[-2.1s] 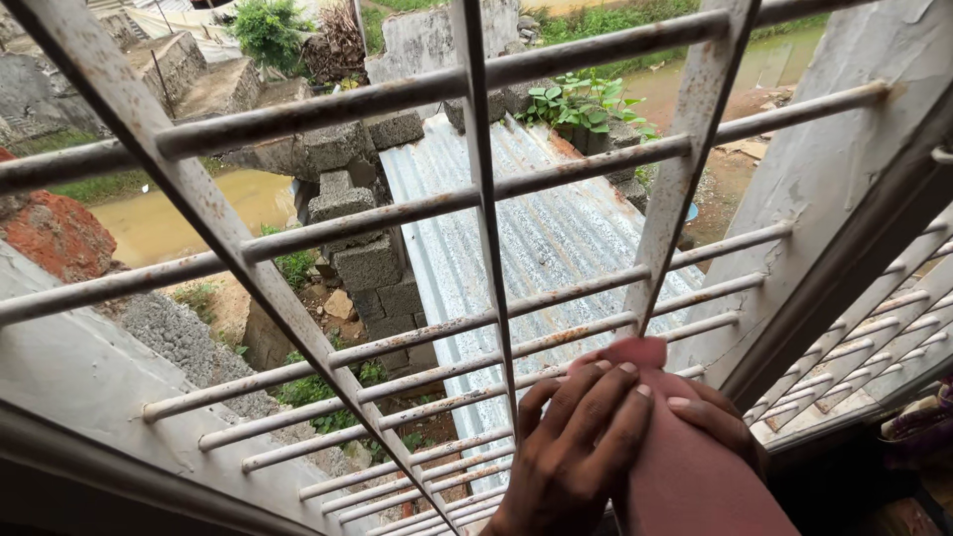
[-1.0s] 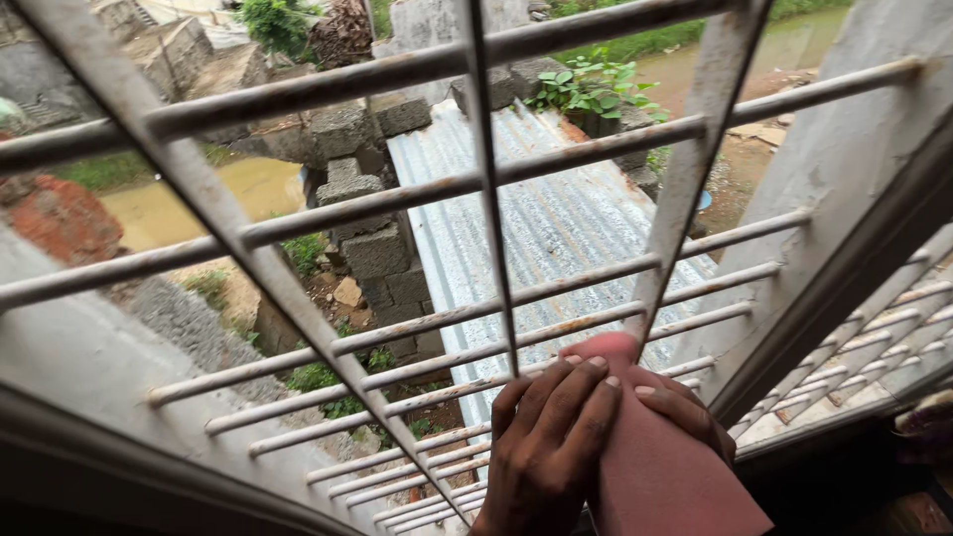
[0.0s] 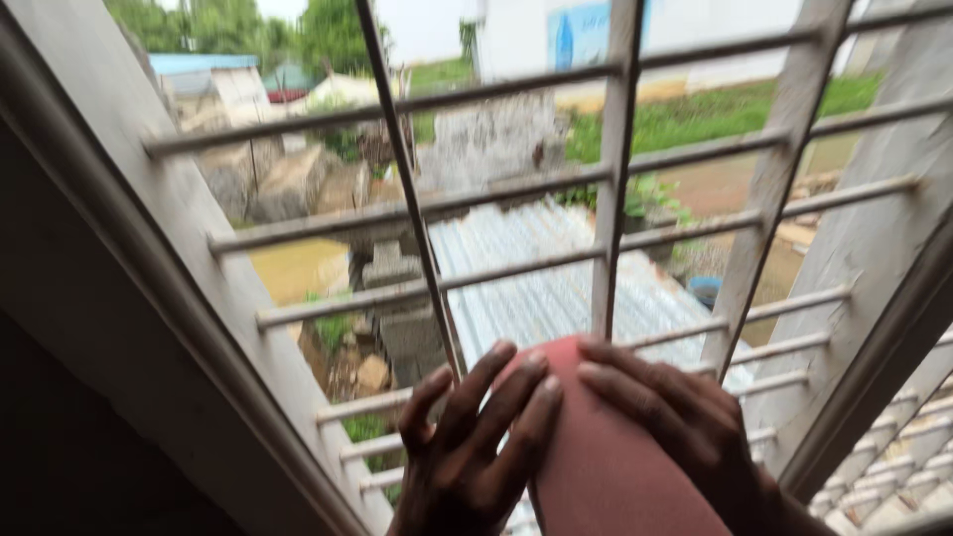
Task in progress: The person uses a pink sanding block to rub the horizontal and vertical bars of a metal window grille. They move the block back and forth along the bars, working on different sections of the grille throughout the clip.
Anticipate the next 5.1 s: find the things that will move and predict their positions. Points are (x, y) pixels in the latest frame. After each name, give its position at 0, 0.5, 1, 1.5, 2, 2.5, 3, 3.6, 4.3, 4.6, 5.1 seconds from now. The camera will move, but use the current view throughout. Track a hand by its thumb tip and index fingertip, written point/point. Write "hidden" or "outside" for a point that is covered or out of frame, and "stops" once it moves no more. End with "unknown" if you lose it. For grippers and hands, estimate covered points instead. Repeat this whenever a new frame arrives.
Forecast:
pink sanding block: (603, 454) (591, 450) (613, 472) (559, 447) (550, 457) (602, 470) (489, 527) outside outside outside outside
left hand: (530, 429)/(542, 383) (534, 425)/(537, 382) (543, 427)/(553, 391) (513, 440)/(514, 392) (509, 445)/(506, 393) (549, 420)/(552, 377) outside/(436, 484) outside/(330, 493) outside outside outside
right hand: (624, 418)/(600, 366) (604, 419)/(582, 369) (605, 441)/(592, 386) (582, 425)/(556, 392) (568, 422)/(542, 384) (606, 415)/(584, 368) (536, 499)/(494, 462) (393, 498)/(359, 456) outside outside outside

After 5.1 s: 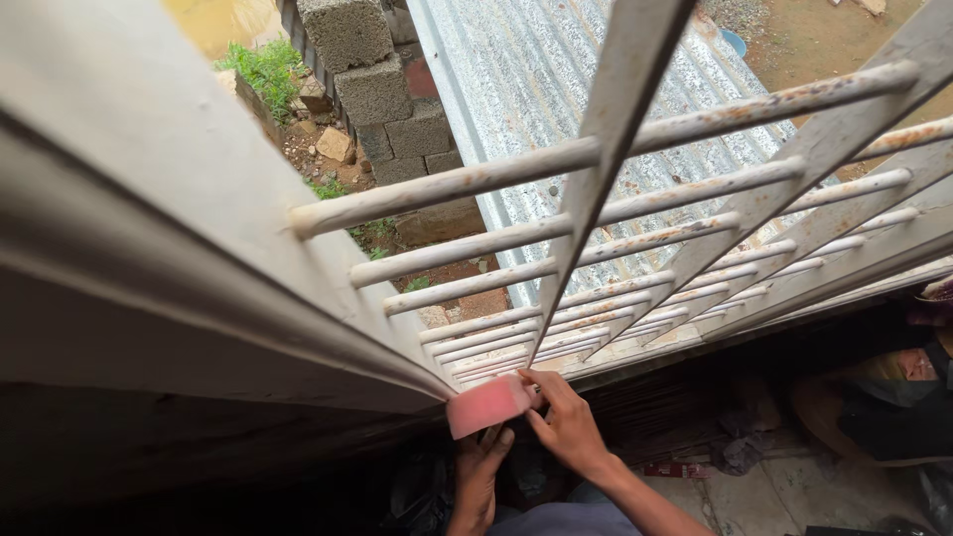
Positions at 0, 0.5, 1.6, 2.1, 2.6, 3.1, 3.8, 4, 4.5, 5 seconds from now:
pink sanding block: (490, 405) (486, 395) (498, 379) (512, 373) (510, 376) (514, 392) (582, 361) (581, 355) (552, 349) (572, 349)
left hand: (507, 432)/(492, 406) (481, 412)/(476, 396) (485, 400)/(494, 390) (512, 385)/(519, 383) (508, 388)/(514, 386) (524, 411)/(498, 396) (551, 384)/(582, 377) (557, 365)/(582, 348) (536, 368)/(555, 352) (558, 363)/(586, 353)
right hand: (529, 414)/(524, 370) (532, 427)/(536, 391) (526, 377)/(500, 386) (535, 378)/(515, 383) (534, 387)/(513, 389) (524, 450)/(545, 371) (574, 384)/(623, 327) (570, 379)/(615, 328) (541, 375)/(567, 327) (562, 369)/(585, 327)

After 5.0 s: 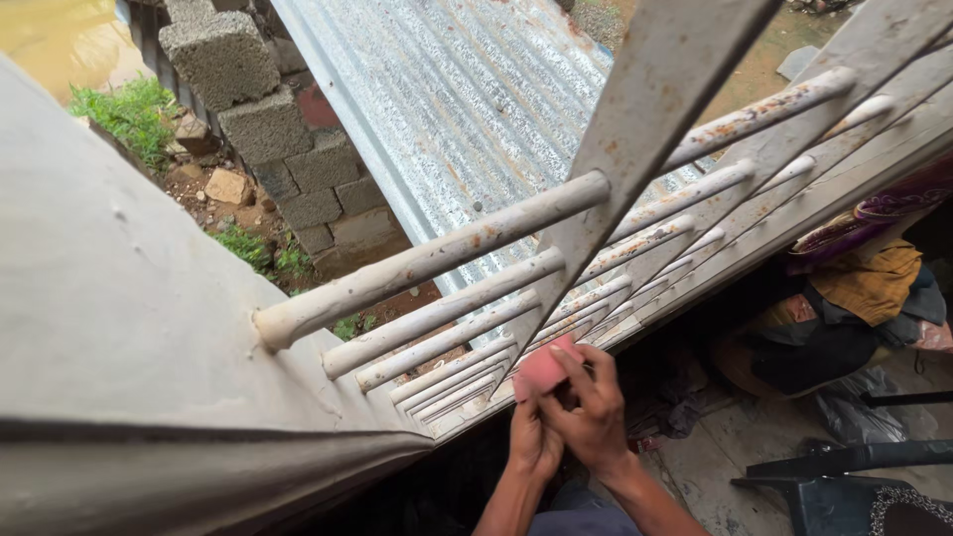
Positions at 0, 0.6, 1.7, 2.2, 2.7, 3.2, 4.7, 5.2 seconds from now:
pink sanding block: (543, 368) (530, 369) (584, 345) (609, 333) (582, 345) (633, 357) (644, 323) (663, 308)
left hand: (529, 382)/(554, 366) (515, 382)/(538, 365) (570, 362)/(588, 340) (590, 343)/(608, 328) (569, 364)/(581, 343) (606, 377)/(630, 376) (630, 340)/(636, 317) (646, 326)/(655, 306)
right hand: (540, 395)/(558, 349) (528, 394)/(540, 355) (580, 372)/(597, 331) (610, 352)/(623, 315) (585, 366)/(595, 329) (647, 377)/(666, 340) (650, 338)/(655, 314) (673, 321)/(674, 294)

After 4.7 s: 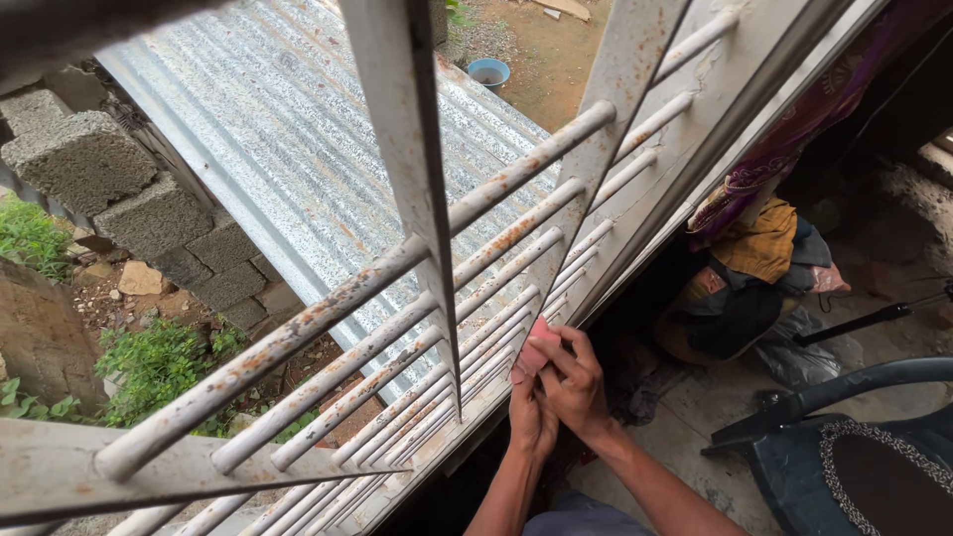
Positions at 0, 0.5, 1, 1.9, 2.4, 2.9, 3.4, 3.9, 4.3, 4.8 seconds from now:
pink sanding block: (535, 347) (548, 329) (545, 351) (530, 364) (532, 347) (531, 387) (538, 368) (536, 365) (534, 371) (532, 395)
left hand: (528, 365)/(532, 340) (539, 348)/(546, 325) (531, 382)/(532, 366) (542, 403)/(509, 385) (547, 383)/(513, 360) (541, 432)/(510, 419) (555, 401)/(505, 384) (536, 385)/(513, 376) (542, 389)/(518, 379) (537, 424)/(510, 411)
right hand: (539, 363)/(536, 340) (556, 341)/(549, 317) (569, 349)/(574, 318) (553, 332)/(537, 328) (558, 319)/(544, 310) (561, 366)/(546, 352) (562, 341)/(549, 330) (560, 336)/(543, 328) (556, 338)/(543, 333) (557, 362)/(538, 356)

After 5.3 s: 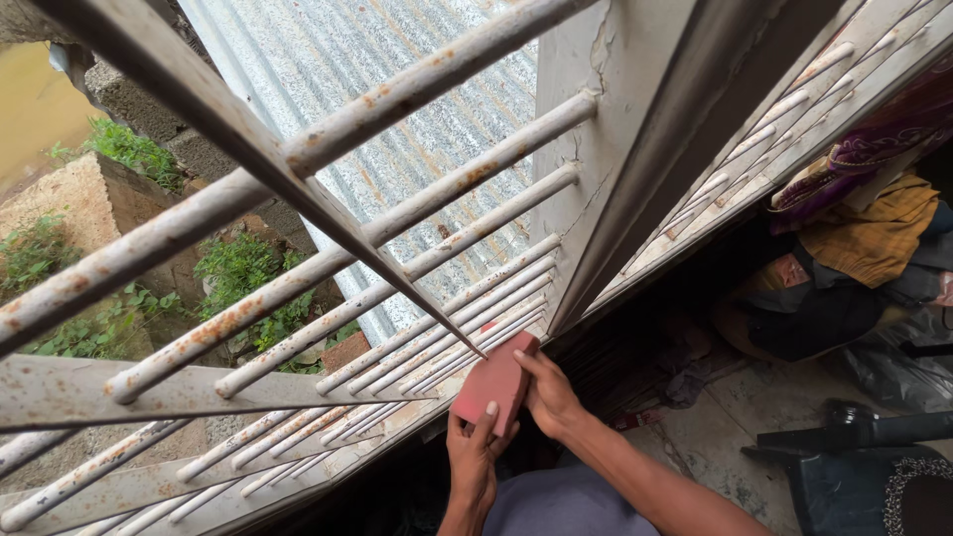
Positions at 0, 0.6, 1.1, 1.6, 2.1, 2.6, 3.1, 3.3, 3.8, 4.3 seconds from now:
pink sanding block: (496, 383) (499, 379) (511, 366) (486, 410) (448, 423) (431, 415) (417, 414) (419, 413) (427, 420) (412, 430)
left hand: (493, 406)/(480, 394) (497, 399)/(482, 380) (508, 383)/(493, 369) (476, 442)/(463, 424) (434, 445)/(427, 432) (436, 435)/(427, 419) (412, 437)/(410, 410) (413, 433)/(413, 412) (419, 443)/(419, 418) (400, 455)/(406, 434)
right hand: (523, 354)/(512, 344) (527, 349)/(516, 334) (538, 336)/(526, 322) (516, 388)/(509, 379) (476, 396)/(473, 390) (454, 375)/(449, 368) (445, 386)/(439, 372) (447, 383)/(440, 369) (456, 394)/(448, 378) (442, 401)/(438, 380)

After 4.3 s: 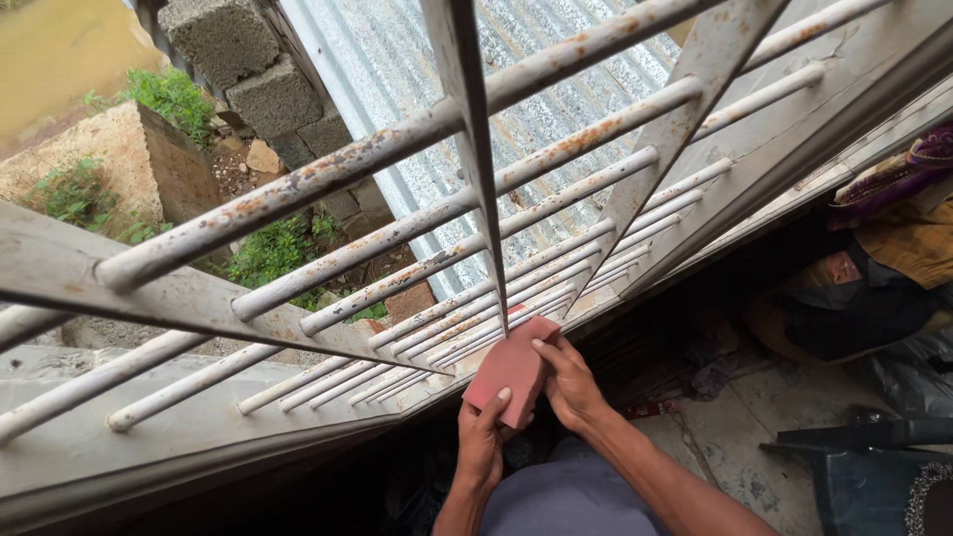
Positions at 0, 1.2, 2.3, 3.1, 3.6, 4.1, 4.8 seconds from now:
pink sanding block: (511, 371) (518, 373) (514, 362) (512, 373) (522, 374) (541, 355) (576, 344)
left hand: (504, 391)/(502, 376) (508, 405)/(500, 378) (512, 384)/(505, 356) (523, 397)/(492, 363) (535, 408)/(510, 370) (566, 388)/(528, 365) (569, 352)/(517, 319)
right hand: (541, 345)/(533, 326) (549, 354)/(540, 336) (546, 331)/(536, 316) (509, 336)/(509, 324) (520, 335)/(509, 330) (551, 338)/(554, 307) (579, 343)/(573, 304)

